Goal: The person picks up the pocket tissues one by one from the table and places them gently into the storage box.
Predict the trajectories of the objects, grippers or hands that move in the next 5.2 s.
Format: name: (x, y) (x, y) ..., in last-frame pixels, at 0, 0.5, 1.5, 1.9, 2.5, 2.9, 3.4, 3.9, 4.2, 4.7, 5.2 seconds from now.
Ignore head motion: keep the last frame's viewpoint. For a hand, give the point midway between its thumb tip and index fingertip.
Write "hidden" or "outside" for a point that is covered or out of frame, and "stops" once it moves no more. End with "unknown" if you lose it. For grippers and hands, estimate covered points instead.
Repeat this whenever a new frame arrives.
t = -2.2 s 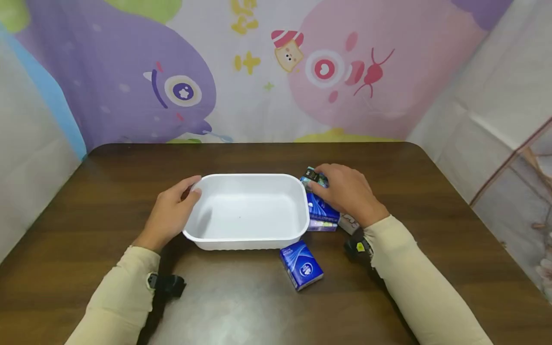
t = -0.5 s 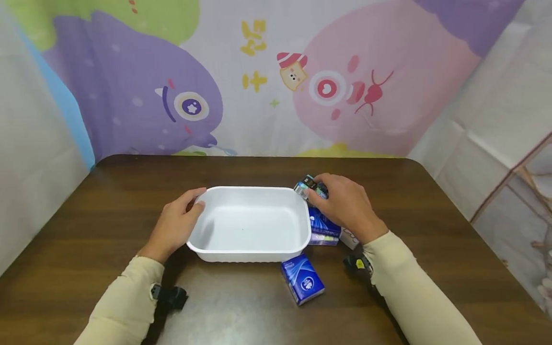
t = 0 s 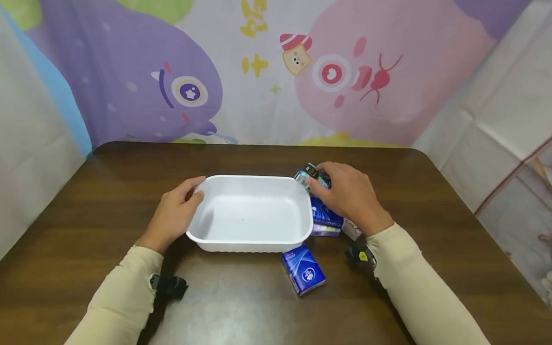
black and blue floral tissue pack: (312, 178) (308, 181) (296, 183) (290, 188) (287, 198) (285, 200) (282, 205) (280, 210) (279, 216) (278, 220) (278, 224)
right hand: (307, 178) (304, 179) (289, 180) (285, 186) (280, 195) (278, 198) (275, 202) (273, 207) (272, 212) (271, 215) (269, 218)

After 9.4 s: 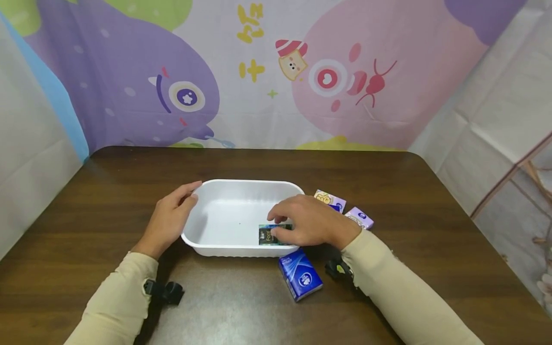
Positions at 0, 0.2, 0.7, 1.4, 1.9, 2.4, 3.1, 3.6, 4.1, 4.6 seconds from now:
right hand: (268, 224) (268, 222) (275, 204) (289, 189) (298, 183) (305, 182) (311, 186) (312, 191) stops

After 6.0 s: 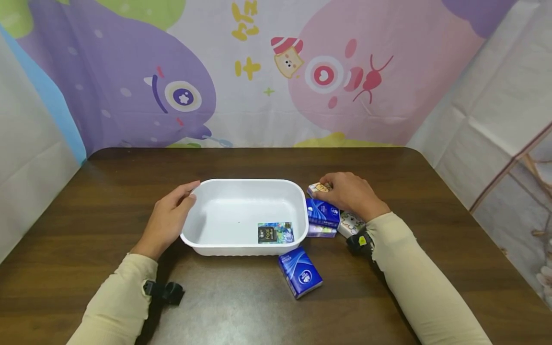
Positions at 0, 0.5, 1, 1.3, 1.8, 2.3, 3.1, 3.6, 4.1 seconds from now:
lavender tissue pack with yellow cartoon: (324, 193) (325, 192) (325, 191) (325, 191) (326, 190) (326, 188) (324, 182) (322, 181) (320, 180)
right hand: (313, 188) (314, 187) (314, 188) (314, 187) (316, 186) (316, 184) (316, 175) stops

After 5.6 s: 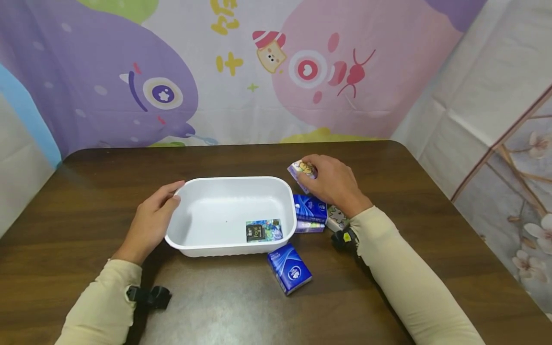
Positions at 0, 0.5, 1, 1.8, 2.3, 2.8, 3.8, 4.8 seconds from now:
lavender tissue pack with yellow cartoon: (304, 174) (302, 175) (299, 175) (295, 176) (295, 176) (293, 175) (290, 175) (285, 177)
right hand: (297, 168) (295, 168) (292, 169) (289, 170) (288, 170) (287, 170) (283, 172) (278, 175)

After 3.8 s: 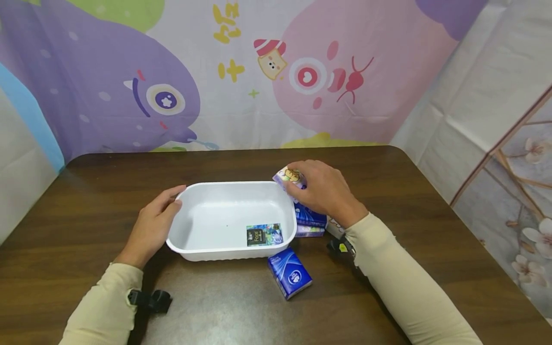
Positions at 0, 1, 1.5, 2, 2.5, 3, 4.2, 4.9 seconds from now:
lavender tissue pack with yellow cartoon: (291, 179) (285, 181) (280, 186) (272, 194) (265, 201) (264, 203) stops
right hand: (284, 176) (278, 179) (272, 183) (263, 191) (258, 200) (257, 202) (256, 208) (257, 210)

